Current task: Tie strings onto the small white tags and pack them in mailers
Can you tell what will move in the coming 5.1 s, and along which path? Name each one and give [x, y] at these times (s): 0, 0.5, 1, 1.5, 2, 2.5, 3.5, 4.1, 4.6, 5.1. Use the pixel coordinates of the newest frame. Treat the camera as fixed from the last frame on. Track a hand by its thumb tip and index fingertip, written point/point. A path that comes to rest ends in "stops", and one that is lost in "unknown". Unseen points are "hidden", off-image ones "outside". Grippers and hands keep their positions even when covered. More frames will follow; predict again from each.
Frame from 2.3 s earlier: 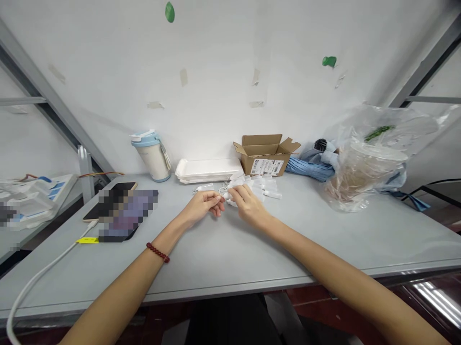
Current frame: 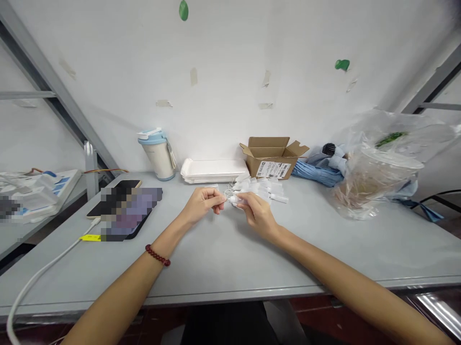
small translucent bottle with white cap: [235, 199] [237, 199] [237, 199] [230, 200] [213, 196] [213, 196] [212, 191] stops
small translucent bottle with white cap: hidden hidden hidden hidden [237, 204] [237, 204] [235, 208] [235, 207] [236, 204] [241, 217]
left hand: [228, 199]/[223, 206] [229, 198]/[225, 202] [228, 196]/[223, 203] [220, 197]/[212, 202] [203, 199]/[198, 204] [203, 197]/[198, 197] [205, 196]/[204, 194] [203, 196]/[202, 190] [224, 202]/[226, 198] [225, 197]/[223, 201]
right hand: [243, 204]/[236, 199] [241, 201]/[236, 196] [239, 201]/[234, 196] [237, 201]/[236, 193] [240, 206]/[242, 205] [240, 210]/[241, 208] [237, 213]/[238, 210] [237, 213]/[238, 210] [242, 191]/[240, 199] [246, 187]/[244, 197]

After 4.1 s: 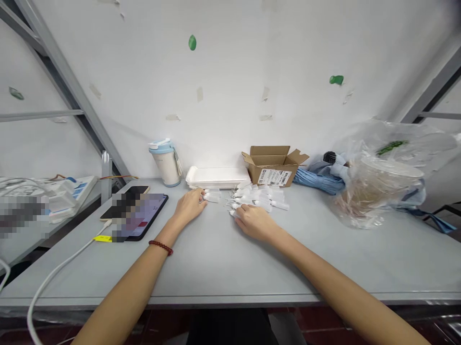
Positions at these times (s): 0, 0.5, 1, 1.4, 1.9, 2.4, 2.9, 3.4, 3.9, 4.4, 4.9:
small translucent bottle with white cap: [238, 206] [237, 202] [240, 199] [238, 200] [237, 202] [237, 202] [238, 206] [236, 211] [236, 211] [237, 198] [224, 200]
small translucent bottle with white cap: [236, 213] [236, 210] [241, 222] stops
left hand: [206, 202]/[205, 196] [225, 208]/[227, 204] [226, 202]/[225, 207] [226, 202]/[224, 209] [229, 205]/[229, 210] [228, 205]/[229, 211] [228, 208]/[224, 218] [228, 214]/[222, 225] [228, 215]/[222, 225] [223, 198]/[224, 199] [215, 197]/[211, 203]
right hand: [238, 219]/[239, 217] [242, 197]/[240, 205] [246, 193]/[245, 203] [243, 194]/[243, 205] [242, 195]/[244, 207] [242, 196]/[245, 209] [241, 198]/[247, 210] [240, 203]/[244, 213] [240, 204]/[238, 213] [243, 196]/[241, 200] [236, 208]/[236, 201]

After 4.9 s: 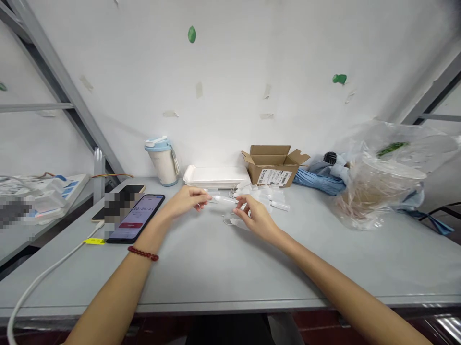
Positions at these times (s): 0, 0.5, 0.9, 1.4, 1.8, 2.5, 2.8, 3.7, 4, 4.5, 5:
small translucent bottle with white cap: [223, 200] [210, 203] stops
small translucent bottle with white cap: [238, 222] [237, 222] [237, 221] [236, 216] [236, 205] stops
left hand: [213, 197]/[209, 203] [204, 204]/[197, 207] [206, 198]/[203, 198] [211, 202]/[211, 198] [220, 198]/[221, 203] [225, 199]/[221, 207] [225, 199]/[220, 208] [225, 199]/[220, 207] [225, 198]/[220, 206] [225, 198]/[220, 208] [228, 199]/[223, 207]
right hand: [235, 209]/[235, 201] [238, 230]/[239, 220] [239, 228]/[241, 223] [237, 221]/[239, 217] [237, 211]/[238, 208] stops

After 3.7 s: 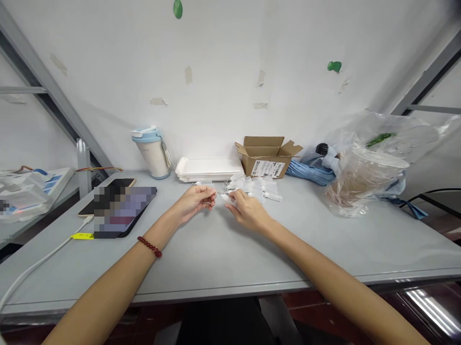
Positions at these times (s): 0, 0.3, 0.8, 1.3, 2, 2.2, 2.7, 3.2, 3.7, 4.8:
small translucent bottle with white cap: [228, 197] [228, 198] [228, 197] [228, 198] [227, 199] [227, 199] [226, 199] [226, 205] [223, 203] [205, 203]
left hand: [218, 191]/[213, 199] [218, 190]/[213, 198] [219, 190]/[213, 200] [222, 191]/[216, 199] [223, 195]/[217, 203] [221, 193]/[217, 201] [219, 196]/[215, 203] [220, 203]/[215, 208] [217, 199]/[212, 207] [199, 197]/[191, 200]
right hand: [228, 206]/[229, 199] [227, 206]/[228, 200] [228, 206]/[229, 201] [228, 205]/[229, 200] [228, 206]/[230, 202] [228, 206]/[229, 201] [226, 207]/[227, 202] [227, 209]/[228, 207] [224, 209]/[226, 204] [242, 204]/[238, 197]

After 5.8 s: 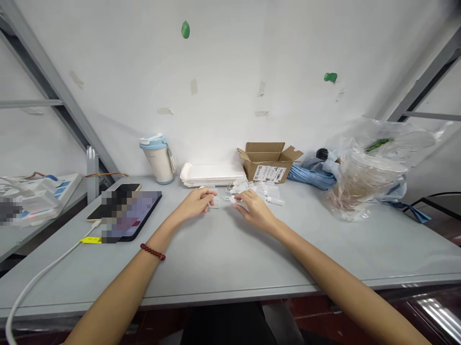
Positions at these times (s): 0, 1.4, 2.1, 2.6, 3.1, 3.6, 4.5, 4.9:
small translucent bottle with white cap: [236, 199] [232, 206] [232, 205] [233, 205] [233, 206] [232, 203] [231, 202] [224, 198]
left hand: [215, 196]/[217, 197] [224, 199]/[220, 207] [222, 198]/[220, 207] [224, 203]/[221, 211] [227, 206]/[223, 213] [225, 208]/[226, 208] [225, 200]/[221, 209] [216, 193]/[214, 200]

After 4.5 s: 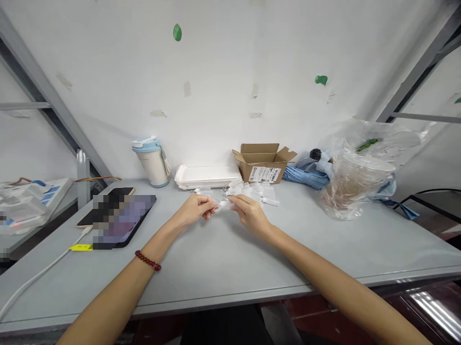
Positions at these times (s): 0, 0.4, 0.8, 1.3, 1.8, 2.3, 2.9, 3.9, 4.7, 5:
small translucent bottle with white cap: [225, 204] [219, 201] [203, 190] [203, 187] [203, 187] [203, 187] [203, 187] [202, 189] [206, 189] [206, 189]
left hand: [220, 203]/[216, 211] [211, 196]/[209, 203] [194, 188]/[194, 193] [189, 190]/[191, 188] [212, 199]/[214, 196] [217, 195]/[212, 202] [212, 196]/[212, 198] [186, 193]/[190, 189] [188, 193]/[194, 188] [205, 188]/[207, 195]
right hand: [234, 205]/[224, 200] [231, 206]/[224, 197] [236, 208]/[228, 201] [235, 208]/[229, 204] [233, 203]/[229, 204] [231, 205]/[228, 208] stops

